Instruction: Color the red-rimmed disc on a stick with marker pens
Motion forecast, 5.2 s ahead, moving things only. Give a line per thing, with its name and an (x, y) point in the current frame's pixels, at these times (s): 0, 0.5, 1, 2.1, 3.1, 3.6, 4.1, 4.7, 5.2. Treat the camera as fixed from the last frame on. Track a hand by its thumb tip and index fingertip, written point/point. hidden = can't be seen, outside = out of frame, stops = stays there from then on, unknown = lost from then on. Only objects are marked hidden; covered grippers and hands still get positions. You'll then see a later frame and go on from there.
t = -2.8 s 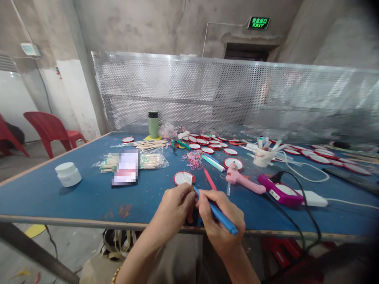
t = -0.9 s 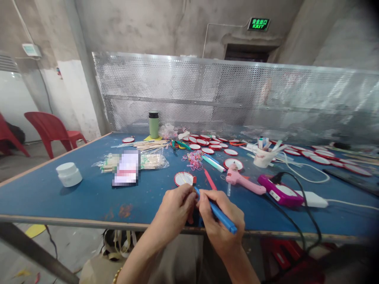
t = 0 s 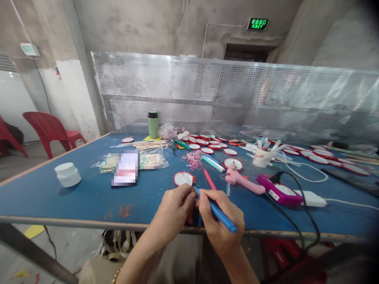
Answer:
blue marker pen: (216, 210) (217, 209) (217, 210) (220, 210) (235, 208) (225, 201) (233, 202) (229, 208) (228, 201)
left hand: (196, 193)/(194, 207) (196, 193)/(194, 207) (196, 192)/(195, 206) (199, 191)/(199, 200) (199, 201)/(194, 208) unknown
right hand: (204, 196)/(199, 196) (204, 195)/(200, 196) (205, 195)/(201, 197) (208, 196)/(205, 196) (224, 191)/(218, 201) (216, 186)/(215, 192) (221, 188)/(217, 197) (219, 193)/(213, 203) (216, 187)/(211, 192)

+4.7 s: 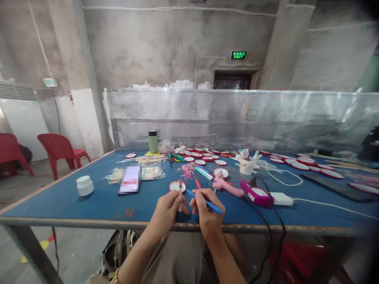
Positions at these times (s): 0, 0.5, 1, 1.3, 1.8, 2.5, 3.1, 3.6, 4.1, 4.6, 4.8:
blue marker pen: (205, 202) (203, 196) (204, 199) (204, 198) (200, 205) (198, 207) stops
right hand: (198, 191)/(195, 199) (195, 186)/(192, 191) (193, 189)/(191, 194) (194, 190)/(192, 191) (193, 195)/(188, 199) (190, 196)/(187, 199) stops

